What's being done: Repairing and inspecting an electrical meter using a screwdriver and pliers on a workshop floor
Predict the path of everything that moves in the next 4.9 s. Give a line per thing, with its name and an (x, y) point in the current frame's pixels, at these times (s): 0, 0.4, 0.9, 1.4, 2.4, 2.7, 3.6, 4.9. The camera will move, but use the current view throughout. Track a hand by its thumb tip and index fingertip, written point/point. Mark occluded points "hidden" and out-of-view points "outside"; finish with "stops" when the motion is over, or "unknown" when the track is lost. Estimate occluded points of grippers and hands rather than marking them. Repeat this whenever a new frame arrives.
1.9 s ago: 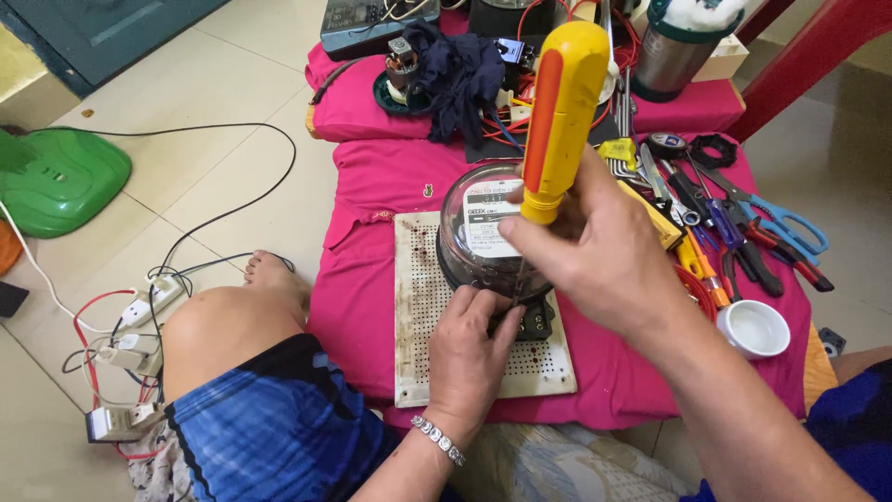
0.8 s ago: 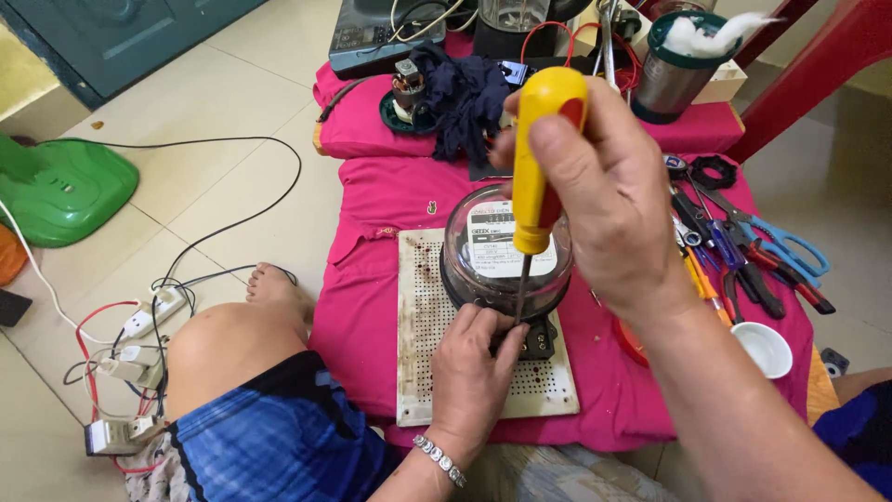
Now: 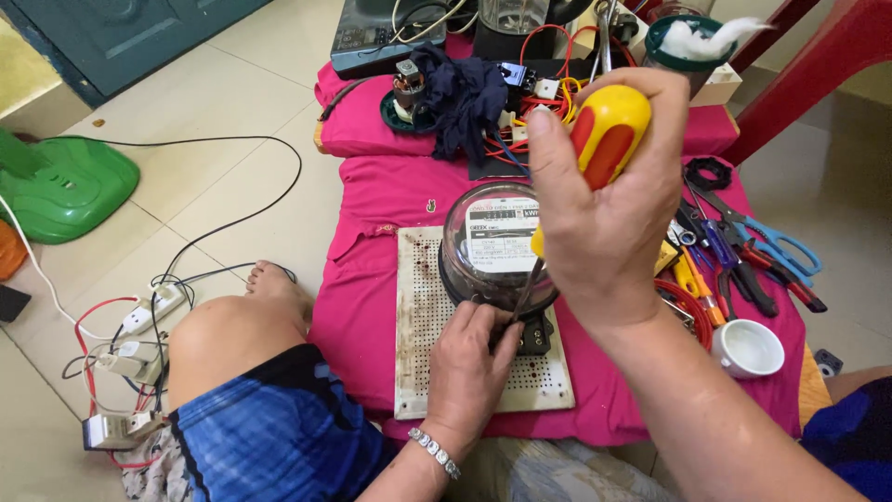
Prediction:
yellow and red screwdriver: (585, 174) (622, 185) (585, 198) (708, 256) (579, 319) (573, 296) (532, 180) (529, 336)
electric meter on perforated board: (493, 276) (493, 276) (493, 276) (493, 276) (490, 276) (480, 262) (450, 220) (480, 213)
left hand: (514, 330)/(504, 326) (514, 333)/(503, 327) (511, 337)/(501, 329) (430, 294)/(411, 266) (491, 222)/(445, 215) (449, 208)/(412, 210) (405, 228)/(387, 205) (557, 241)/(544, 175)
right hand: (544, 117)/(598, 92) (587, 183)/(586, 162) (537, 167)/(582, 193) (698, 179)/(688, 183) (559, 243)/(565, 266) (543, 209)/(553, 239) (486, 132)/(508, 164) (524, 282)/(517, 290)

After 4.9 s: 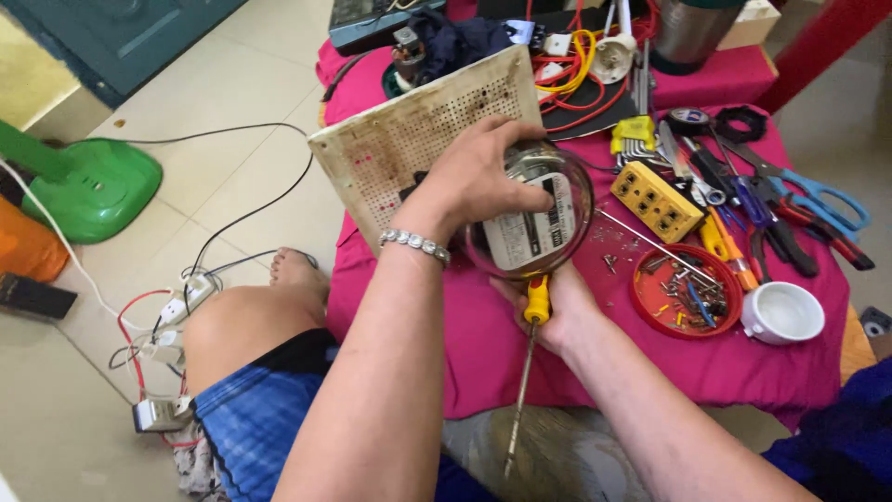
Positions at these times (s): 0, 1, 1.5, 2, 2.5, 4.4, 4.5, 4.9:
yellow and red screwdriver: (537, 304) (731, 260) (672, 306) (680, 366) (675, 363) (678, 360) (686, 373) (685, 368)
electric meter on perforated board: (481, 181) (489, 190) (493, 198) stops
left hand: (556, 203)/(542, 135) (536, 253)/(536, 147) (535, 272)/(541, 155) (533, 271)/(540, 164) stops
right hand: (530, 250)/(523, 259) (830, 256)/(806, 253) (709, 364)/(659, 291) (670, 384)/(675, 371) (668, 382)/(672, 369) (684, 381)/(684, 352) (718, 358)/(664, 376) (717, 356)/(666, 391)

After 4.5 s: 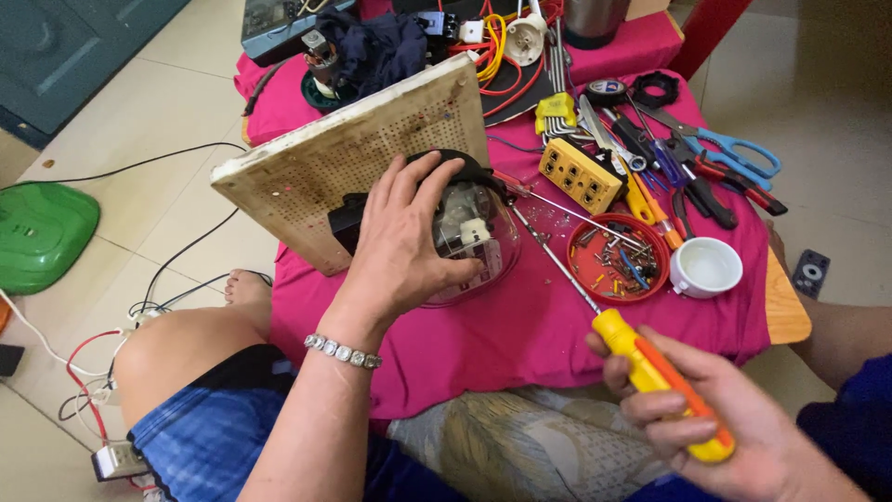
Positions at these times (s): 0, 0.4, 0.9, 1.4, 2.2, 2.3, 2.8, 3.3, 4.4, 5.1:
yellow and red screwdriver: (630, 349) (631, 343) (632, 345) (615, 348) (626, 347) (627, 341) (626, 346) (625, 349) (627, 357) (647, 355)
right hand: (658, 330)/(610, 355) (658, 327)/(616, 369) (653, 331)/(606, 345) (624, 353)/(609, 353) (641, 349)/(615, 349) (624, 357)/(618, 343) (636, 347)/(621, 336) (640, 324)/(595, 336) (619, 323)/(608, 362) (637, 307)/(622, 370)

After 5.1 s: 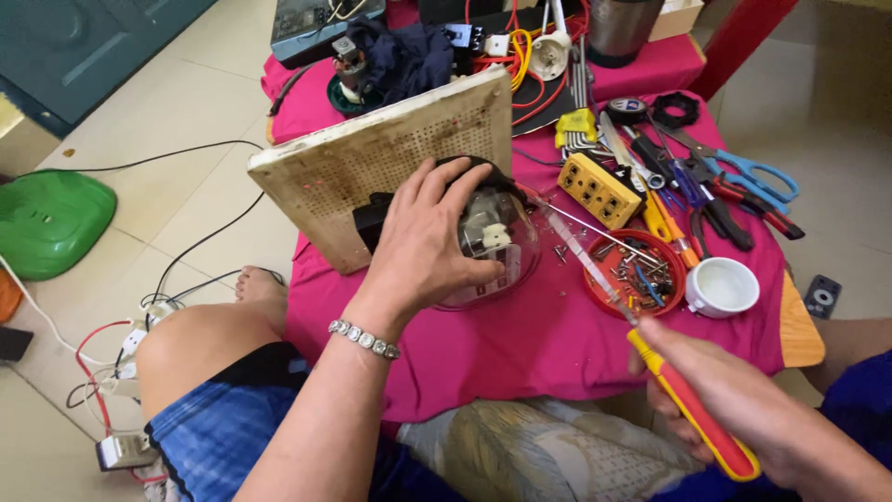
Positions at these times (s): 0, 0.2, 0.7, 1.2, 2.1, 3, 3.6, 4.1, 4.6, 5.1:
yellow and red screwdriver: (658, 363) (666, 326) (549, 277) (541, 270) (572, 265) (517, 395) stops
left hand: (493, 270)/(486, 167) (496, 266)/(481, 162) (507, 245)/(474, 142) (472, 214)/(415, 134) (377, 239)/(290, 212) (377, 247)/(289, 221) stops
right hand: (650, 315)/(632, 377) (635, 314)/(619, 325) (524, 247)/(539, 249) (514, 237)/(526, 248) (535, 259)/(558, 258) (514, 423)/(520, 393) (516, 412)/(515, 385) stops

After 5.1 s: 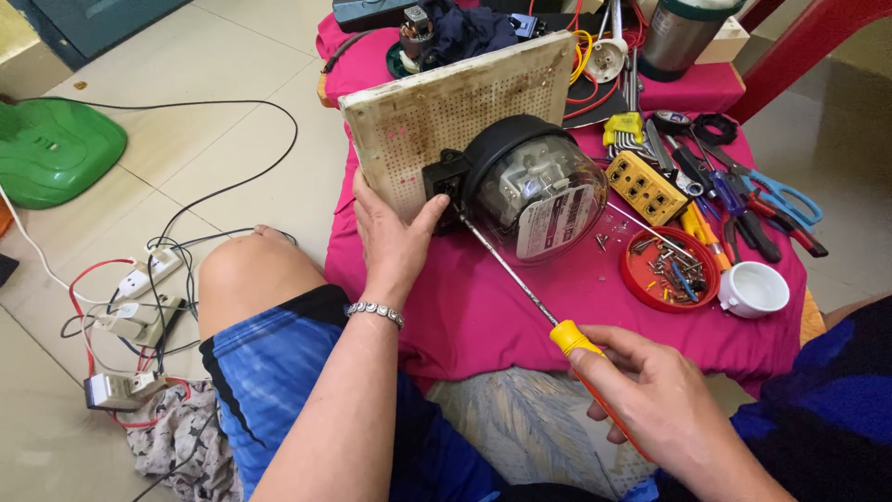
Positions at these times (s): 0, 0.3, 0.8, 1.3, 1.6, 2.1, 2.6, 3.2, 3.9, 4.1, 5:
yellow and red screwdriver: (576, 344) (573, 354) (566, 361) (568, 360) (569, 359) (558, 367) (563, 365) (566, 361) (560, 367) (555, 367) (550, 372)
right hand: (579, 361)/(572, 344) (580, 353)/(564, 350) (585, 348)/(548, 349) (587, 346)/(544, 379) (560, 377)/(555, 355) (567, 364)/(543, 350) (572, 362)/(550, 342) (582, 354)/(539, 359) (565, 353)/(538, 361) (543, 381)/(545, 356) (553, 355)/(518, 362)

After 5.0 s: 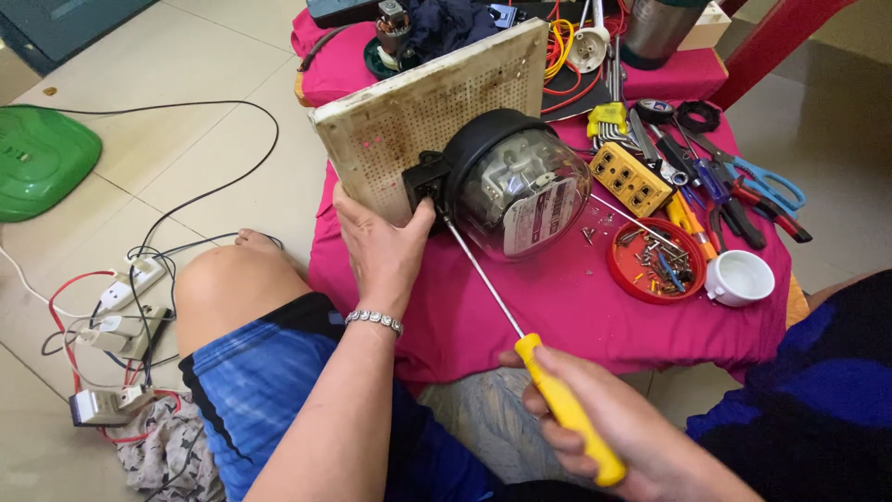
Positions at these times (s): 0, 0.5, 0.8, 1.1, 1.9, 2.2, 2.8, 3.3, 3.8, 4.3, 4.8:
yellow and red screwdriver: (542, 370) (551, 356) (546, 368) (544, 352) (538, 351) (543, 354) (539, 361) (544, 349) (547, 355) (525, 367) (543, 363)
right hand: (544, 352)/(510, 361) (542, 367)/(545, 356) (560, 340)/(515, 359) (529, 358)/(541, 357) (522, 352)/(521, 374) (547, 321)/(506, 343) (537, 316)/(513, 360) (515, 342)/(514, 357) (536, 311)/(518, 340) (508, 319)/(508, 364) (515, 309)/(513, 349)

